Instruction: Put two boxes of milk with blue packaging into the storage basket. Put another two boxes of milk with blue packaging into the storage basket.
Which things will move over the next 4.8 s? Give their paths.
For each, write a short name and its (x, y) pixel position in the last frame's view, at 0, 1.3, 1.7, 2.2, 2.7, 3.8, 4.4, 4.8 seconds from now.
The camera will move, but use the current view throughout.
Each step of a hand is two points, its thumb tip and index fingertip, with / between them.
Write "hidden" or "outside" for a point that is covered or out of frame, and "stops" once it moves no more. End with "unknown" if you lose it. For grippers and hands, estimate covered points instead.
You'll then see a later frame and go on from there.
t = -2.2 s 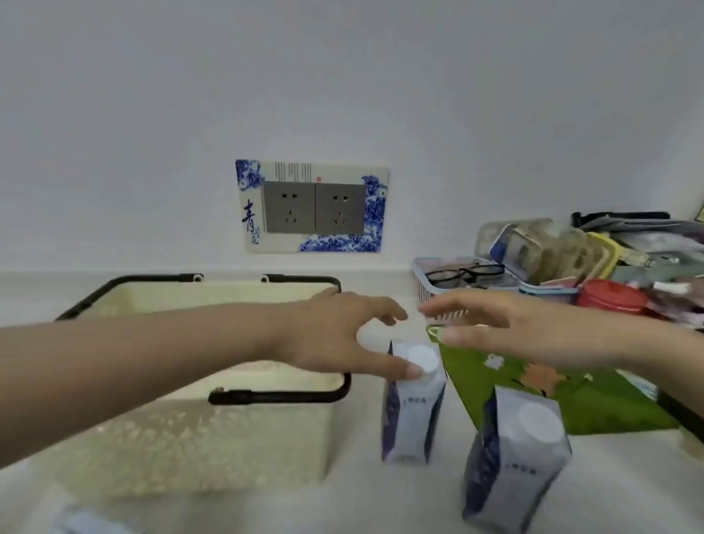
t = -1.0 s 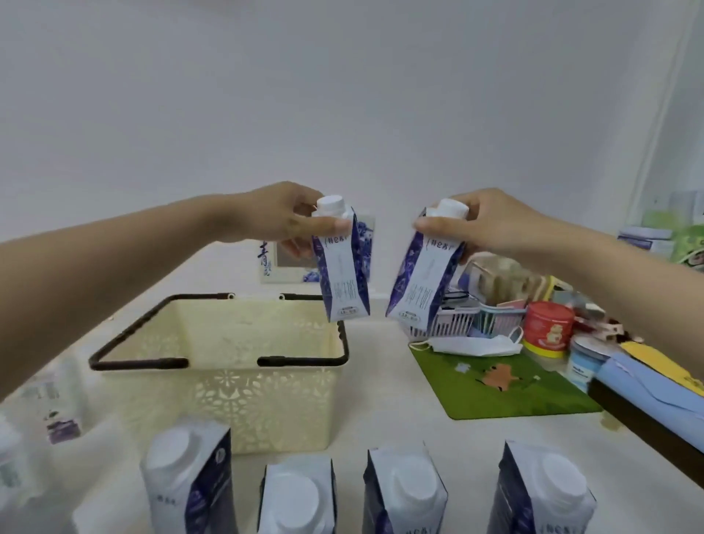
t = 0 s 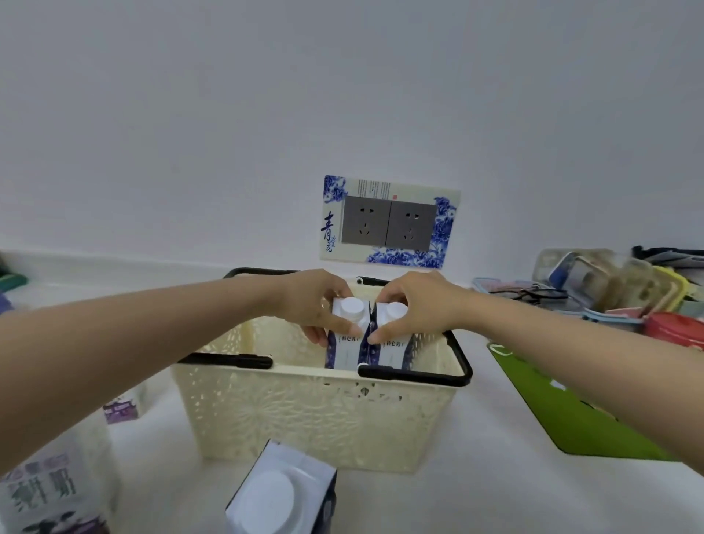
blue and white milk carton: (348, 337) (355, 321) stops
blue and white milk carton: (392, 339) (396, 321) stops
blue and white milk carton: (283, 498) (283, 498) (283, 498) (283, 532) (336, 254) (349, 334) stops
blue and white milk carton: outside outside outside outside (444, 260) (398, 335) stops
left hand: (361, 333)/(354, 315) (356, 361)/(357, 352) outside/(323, 452) outside/(285, 481) (352, 147)/(331, 201) (360, 347)/(345, 319) (339, 351)/(342, 310) (445, 367)/(419, 282)
right hand: (363, 335)/(373, 307) (416, 349)/(395, 329) outside outside/(380, 519) (471, 176)/(449, 172) (384, 345)/(383, 325) (389, 344)/(388, 326) (641, 408)/(549, 329)

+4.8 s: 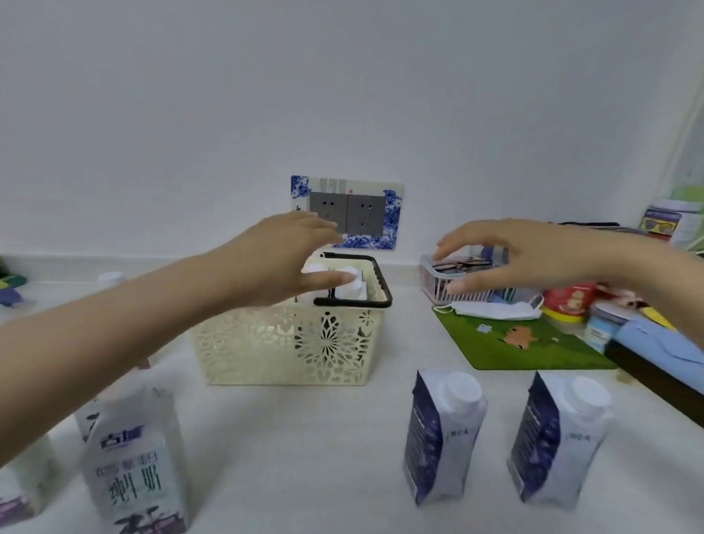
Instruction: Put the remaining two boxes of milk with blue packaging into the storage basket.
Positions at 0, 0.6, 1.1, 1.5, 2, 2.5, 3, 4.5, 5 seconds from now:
blue and white milk carton: (443, 435) (440, 432) (329, 409) (295, 398) (295, 398) (295, 398) (295, 398) (313, 242) (318, 264)
blue and white milk carton: (560, 438) (544, 427) (458, 361) (379, 234) (365, 249) (353, 280) (353, 299) stops
left hand: (355, 275)/(350, 238) (474, 433)/(459, 385) (347, 410)/(341, 365) (330, 329)/(325, 312) (315, 245)/(331, 281) (327, 276)/(334, 266) (326, 307)/(341, 294) (308, 254)/(307, 256) (313, 280)/(305, 281)
right hand: (450, 281)/(425, 258) (588, 441)/(535, 372) (477, 349)/(449, 310) (390, 201)/(383, 174) (362, 210)/(352, 200) (343, 281)/(334, 262) (349, 305)/(340, 294) (308, 184)/(299, 185) (311, 228)/(302, 223)

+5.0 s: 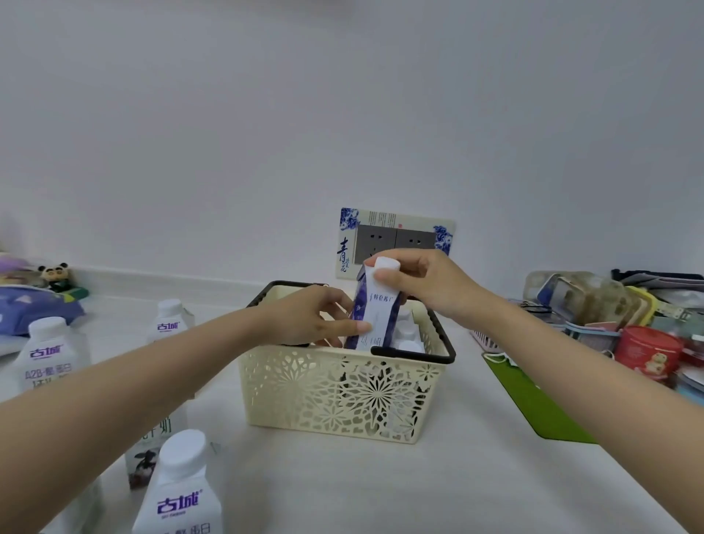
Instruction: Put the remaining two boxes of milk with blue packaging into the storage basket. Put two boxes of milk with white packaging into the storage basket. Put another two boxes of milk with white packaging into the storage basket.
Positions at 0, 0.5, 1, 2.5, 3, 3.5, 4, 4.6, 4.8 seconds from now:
blue and white milk carton: (375, 307) (359, 345) stops
white milk carton with cow print: (180, 492) (180, 492) (180, 492) (311, 230) (328, 307) (328, 329) (327, 327) (310, 323) (310, 323)
white milk carton with cow print: (75, 510) (75, 510) (75, 510) (261, 224) (295, 303) (296, 324) (295, 322) (283, 317) (283, 317)
left hand: (373, 328)/(359, 324) (355, 370)/(361, 339) (308, 324)/(321, 304) (278, 206)/(286, 188) (307, 294)/(301, 272) (307, 332)/(297, 297) (304, 321)/(302, 296) (65, 346)/(95, 315) outside
right hand: (373, 271)/(363, 265) (410, 320)/(383, 346) (358, 327)/(340, 322) (299, 207)/(301, 169) (318, 297)/(321, 266) (318, 324)/(321, 301) (320, 311)/(321, 295) (121, 361)/(129, 326) (93, 392)/(115, 341)

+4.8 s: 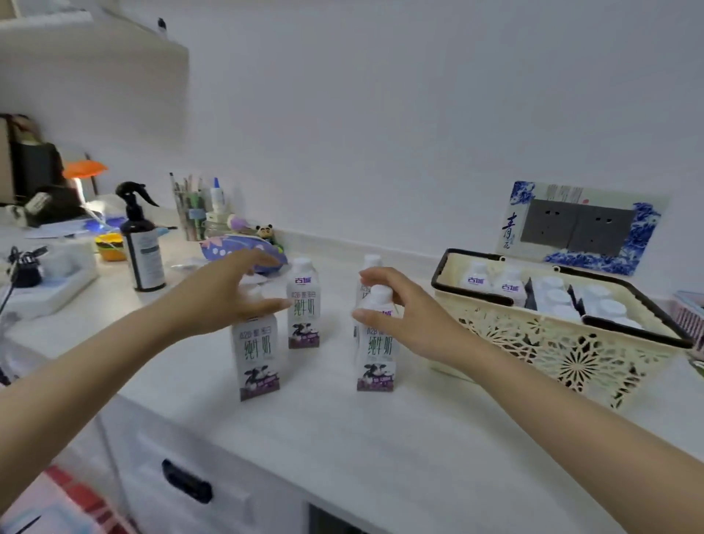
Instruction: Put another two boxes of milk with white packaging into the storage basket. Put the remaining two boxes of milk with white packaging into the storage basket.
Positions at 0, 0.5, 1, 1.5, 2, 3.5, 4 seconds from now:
white milk carton with cow print: (376, 341) (379, 340) (440, 255) (516, 236) (514, 280) hidden hidden
white milk carton with cow print: (255, 352) (265, 339) (363, 242) (462, 230) (463, 278) hidden hidden
white milk carton with cow print: (366, 281) (366, 281) (366, 281) (366, 281) (366, 281) (366, 281) (372, 304)
left hand: (290, 302)/(285, 261) (283, 341)/(266, 306) (395, 227)/(380, 197) (508, 199)/(496, 178) (499, 259)/(497, 244) (333, 262)/(325, 253) (321, 269)/(323, 275)
right hand: (353, 309)/(357, 277) (360, 326)/(363, 299) (432, 227)/(433, 202) (505, 216)/(515, 188) (506, 267)/(501, 249) (371, 257)/(374, 240) (370, 277)/(373, 265)

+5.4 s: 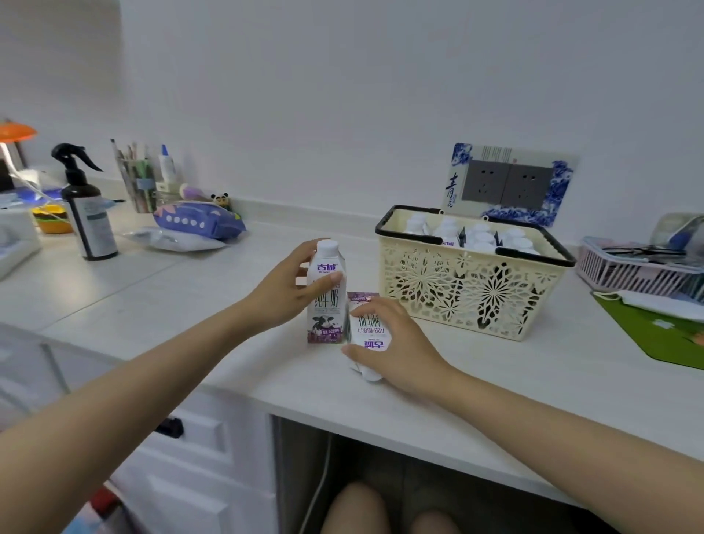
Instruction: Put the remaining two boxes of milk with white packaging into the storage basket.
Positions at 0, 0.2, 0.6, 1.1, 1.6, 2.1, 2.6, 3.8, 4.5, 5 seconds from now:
white milk carton with cow print: (368, 333) (379, 322) (438, 280) (471, 173) (467, 187) (455, 228) (454, 229) hidden hidden hidden
white milk carton with cow print: (326, 294) (325, 301) (325, 301) (325, 301) (325, 301) (325, 301) (325, 301) (325, 294) (421, 177) (417, 221)
left hand: (341, 272)/(336, 243) (353, 282)/(336, 222) (441, 281)/(435, 257) (468, 182)/(463, 169) (460, 182)/(466, 168) (452, 230)/(434, 242) (428, 276)/(435, 229) (314, 283)/(323, 266) (414, 165)/(423, 148) (416, 236)/(422, 209)
right hand: (341, 345)/(349, 311) (382, 322)/(379, 299) (458, 234)/(452, 237) (501, 111)/(483, 121) (489, 132)/(482, 136) (445, 215)/(444, 216) (446, 249)/(439, 213) (325, 277)/(326, 254) (429, 163)/(429, 134) (440, 198)/(426, 208)

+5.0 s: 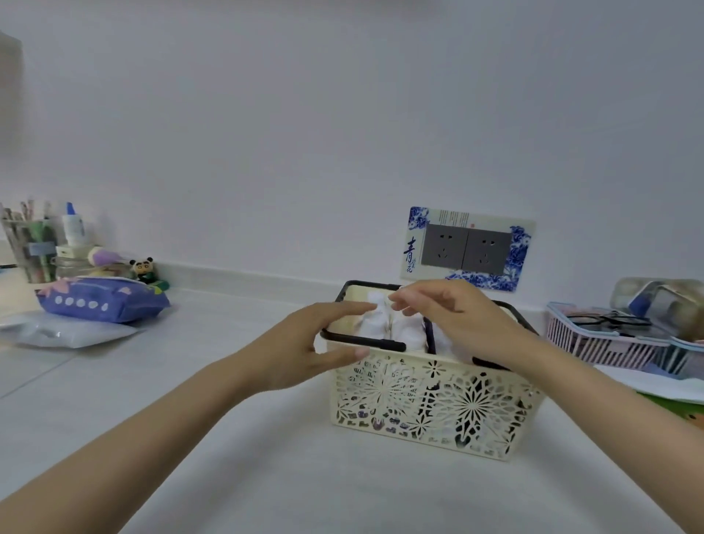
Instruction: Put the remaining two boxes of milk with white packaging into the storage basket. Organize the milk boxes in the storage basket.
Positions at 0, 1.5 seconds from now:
left hand: (372, 350)/(380, 305) (425, 362)/(412, 320)
right hand: (401, 293)/(384, 302) (498, 381)/(483, 335)

